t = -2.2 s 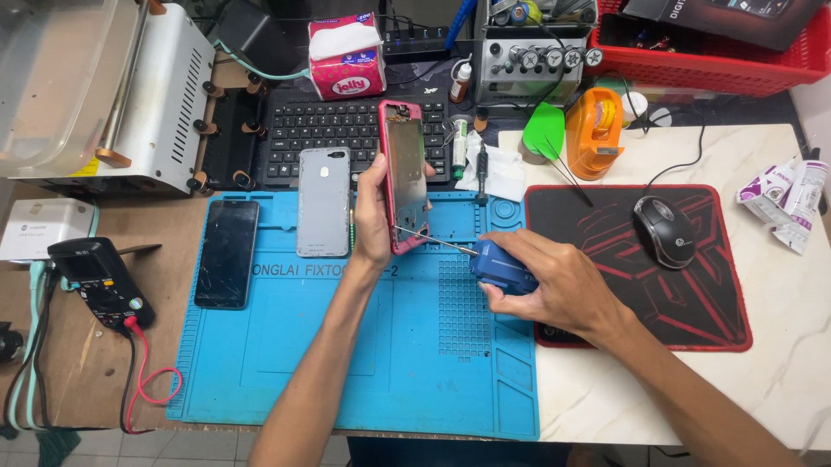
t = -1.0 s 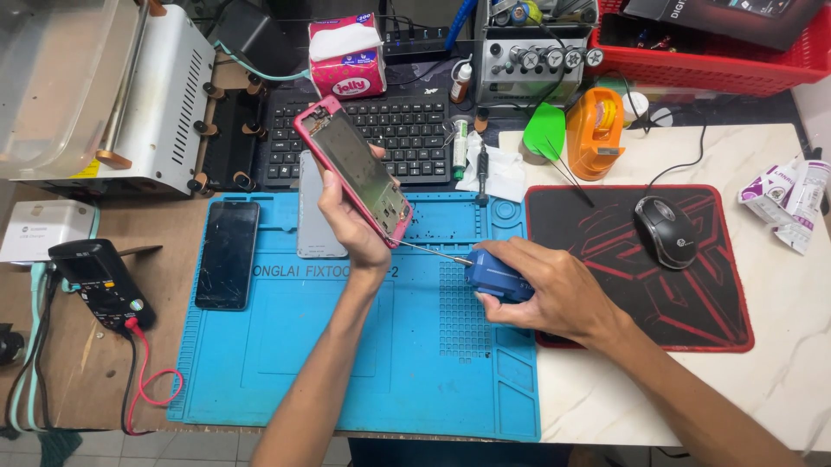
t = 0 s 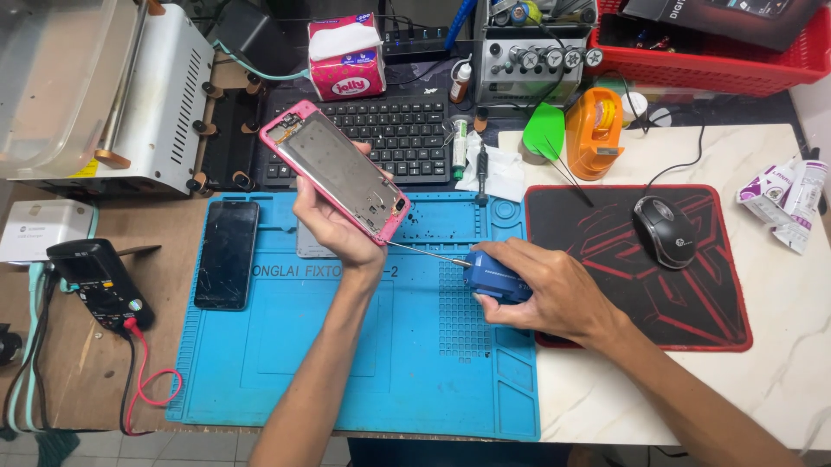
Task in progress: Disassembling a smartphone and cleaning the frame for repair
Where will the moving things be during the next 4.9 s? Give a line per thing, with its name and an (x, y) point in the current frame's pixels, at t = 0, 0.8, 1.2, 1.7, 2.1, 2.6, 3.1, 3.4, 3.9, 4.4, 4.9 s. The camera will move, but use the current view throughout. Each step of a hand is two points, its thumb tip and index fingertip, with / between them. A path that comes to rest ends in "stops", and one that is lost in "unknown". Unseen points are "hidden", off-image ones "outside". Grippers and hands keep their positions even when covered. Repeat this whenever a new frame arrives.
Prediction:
pink phone frame: (335, 171) (360, 169) (366, 167) (413, 179) (387, 175) (361, 174) (349, 177) (343, 180) (347, 180) (328, 180) (324, 182)
left hand: (300, 182)/(326, 133) (322, 170)/(349, 119) (327, 162)/(366, 120) (393, 165)/(418, 134) (367, 169)/(374, 117) (339, 180)/(331, 121) (328, 195)/(319, 138) (324, 198)/(313, 141) (328, 201)/(317, 146) (303, 198)/(304, 147) (297, 203)/(302, 153)

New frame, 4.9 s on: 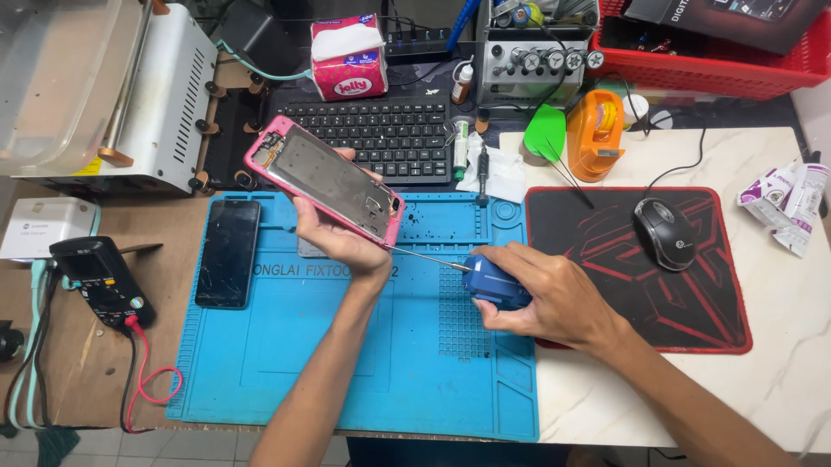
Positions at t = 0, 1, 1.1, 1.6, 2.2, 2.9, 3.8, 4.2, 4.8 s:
pink phone frame: (325, 180) (360, 174) (383, 171) (418, 186) (415, 186) (406, 174) (414, 178) (414, 177) (430, 192)
blue rotary glue remover tool: (496, 283) (508, 266) (512, 266) (515, 260) (509, 270) (505, 270) (500, 275) (499, 277) (507, 266)
left hand: (298, 201)/(303, 151) (327, 177)/(342, 133) (350, 155)/(378, 125) (414, 160)/(431, 143) (409, 160)/(427, 142) (373, 151)/(426, 149) (382, 154)/(436, 147) (382, 156)/(435, 145) (410, 162)/(456, 165)
right hand: (476, 302)/(473, 255) (485, 282)/(481, 234) (488, 281)/(486, 235) (493, 276)/(492, 233) (488, 289)/(484, 243) (485, 289)/(479, 243) (481, 294)/(477, 247) (481, 296)/(475, 251) (485, 282)/(483, 238)

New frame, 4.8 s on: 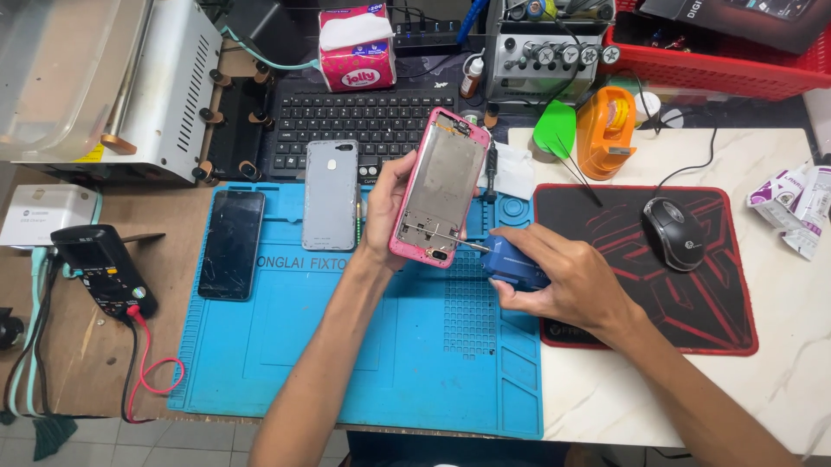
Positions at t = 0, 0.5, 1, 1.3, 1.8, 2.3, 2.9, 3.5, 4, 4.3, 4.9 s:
pink phone frame: (440, 187) (440, 187) (435, 185) (435, 184) (489, 225) (503, 266) (504, 266) (504, 264) (507, 258) (531, 245) (506, 220)
blue rotary glue remover tool: (515, 263) (512, 268) (511, 269) (512, 271) (556, 249) (552, 261) (556, 259) (555, 258) (557, 257) (583, 242) (559, 214)
left hand: (421, 156)/(466, 161) (418, 154)/(462, 161) (413, 152)/(458, 161) (412, 151)/(458, 159) (516, 238)/(511, 195) (479, 193)/(478, 189) (453, 176)/(453, 175) (444, 170)/(444, 170) (438, 160)/(442, 164) (423, 162)/(423, 169) (461, 181)/(470, 174)
right hand: (493, 279)/(491, 235) (490, 286)/(488, 241) (490, 287)/(488, 242) (492, 290)/(488, 244) (556, 218)/(520, 215) (537, 243)/(503, 233) (540, 244)/(508, 230) (539, 243)/(509, 229) (538, 243)/(513, 233) (574, 220)/(539, 216) (554, 189)/(514, 189)

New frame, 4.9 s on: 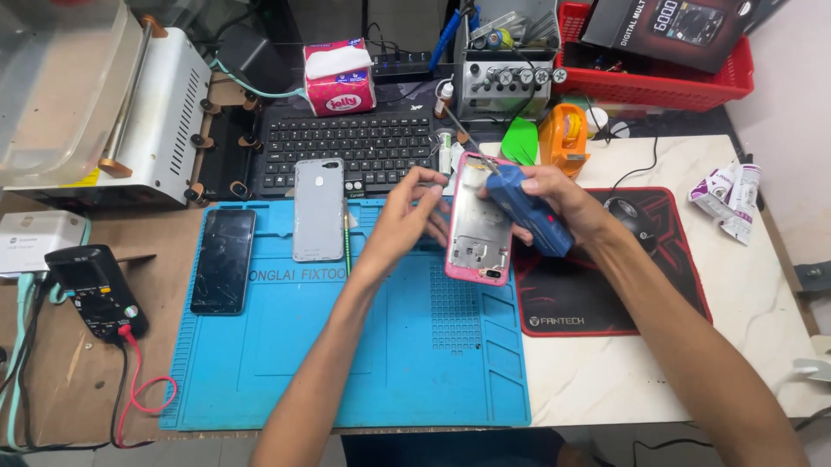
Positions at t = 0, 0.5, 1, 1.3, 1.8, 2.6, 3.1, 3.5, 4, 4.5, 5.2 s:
pink phone frame: (482, 219) (425, 191) (416, 182) (423, 186) (406, 182) (391, 176) (380, 177) stops
blue rotary glue remover tool: (527, 210) (509, 184) (522, 177) (520, 178) (537, 161) (538, 167) (493, 207) stops
left hand: (440, 187)/(448, 181) (371, 153)/(456, 166) (361, 164)/(435, 151) (369, 172)/(441, 153) (341, 158)/(387, 110) (328, 164)/(419, 142) (352, 169)/(405, 153) (370, 166)/(348, 122) (364, 166)/(338, 124) (362, 167)/(338, 126) (375, 167)/(345, 120)
right hand: (521, 188)/(487, 192) (492, 207)/(477, 160) (506, 199)/(497, 150) (500, 202)/(493, 152) (518, 181)/(517, 134) (517, 190)/(519, 143) (470, 221)/(483, 199) (467, 223)/(480, 202) (462, 227)/(477, 209) (461, 228)/(477, 211) (463, 220)/(474, 201)

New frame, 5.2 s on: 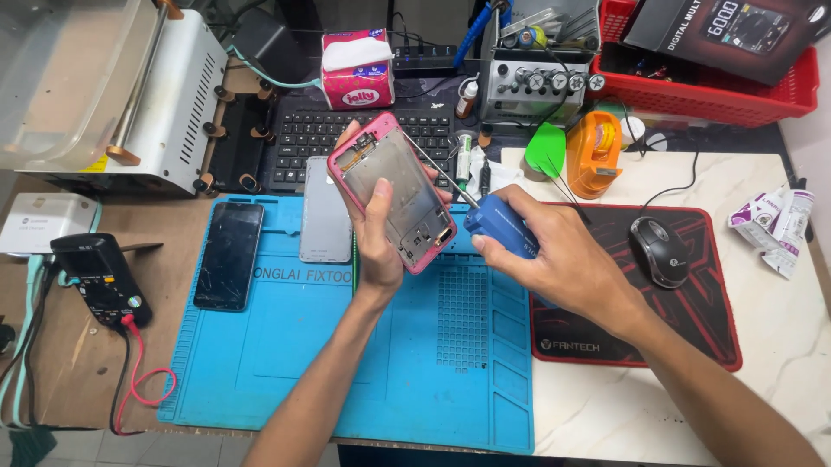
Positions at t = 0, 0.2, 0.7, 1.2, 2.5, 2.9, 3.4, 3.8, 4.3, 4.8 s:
pink phone frame: (392, 192) (398, 194) (411, 198) (425, 205) (413, 203) (411, 203) (411, 203) (403, 197) (449, 239) (440, 246)
blue rotary glue remover tool: (505, 228) (510, 223) (511, 228) (505, 235) (512, 238) (511, 239) (509, 241) (524, 233) (558, 269) (553, 270)
left hand: (384, 181)/(356, 126) (393, 184)/(370, 127) (402, 187)/(386, 132) (369, 183)/(408, 125) (342, 160)/(414, 121) (344, 161)/(412, 125) (346, 160)/(412, 121) (347, 149)/(432, 181) (454, 215)/(439, 192) (434, 207)/(420, 207)
right hand: (477, 241)/(491, 219) (480, 235)/(494, 212) (480, 245)/(494, 215) (474, 256)/(485, 219) (487, 263)/(498, 234) (486, 265)/(500, 235) (485, 268)/(499, 238) (495, 256)/(511, 232) (517, 246)/(551, 218) (526, 242)/(551, 210)

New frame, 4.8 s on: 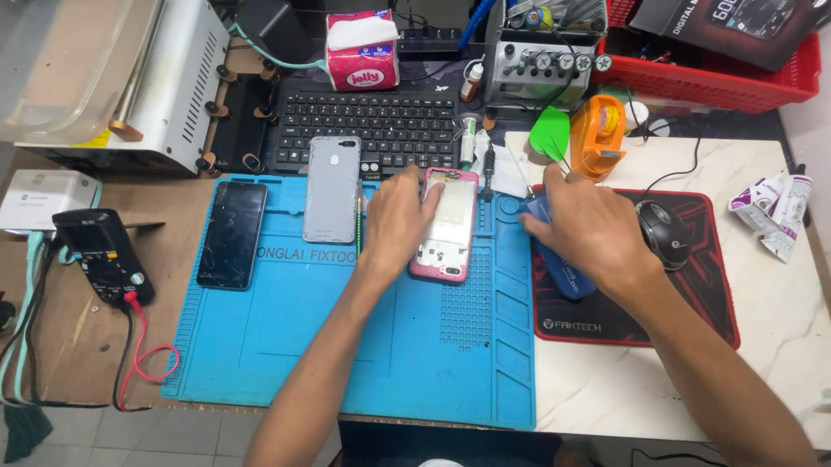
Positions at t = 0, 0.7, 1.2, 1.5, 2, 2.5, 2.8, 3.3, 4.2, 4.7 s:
black phone with clamps attached: (241, 123) (241, 123) (240, 104) (244, 106) (235, 118) (256, 126) (325, 148) (439, 204) (456, 213) (456, 216)
small black and copper screw clamp: (269, 69) hidden hidden hidden hidden (267, 71) (321, 74) (467, 132) (484, 147) (485, 148)
left hand: (438, 188)/(424, 188) (231, 126)/(224, 124) (244, 151)/(227, 134) (231, 149)/(227, 135) (208, 133)/(206, 124) (183, 110)/(217, 130) (252, 110)/(310, 99) (407, 124)/(471, 156) (427, 137)/(485, 165) (425, 141)/(486, 166)
right hand: (531, 221)/(556, 190) (249, 133)/(252, 116) (235, 120)/(251, 108) (245, 135)/(253, 128) (254, 137)/(241, 126) (289, 149)/(266, 130) (373, 176)/(349, 160) (486, 133)/(503, 152) (488, 156)/(492, 130) (483, 162)/(487, 138)

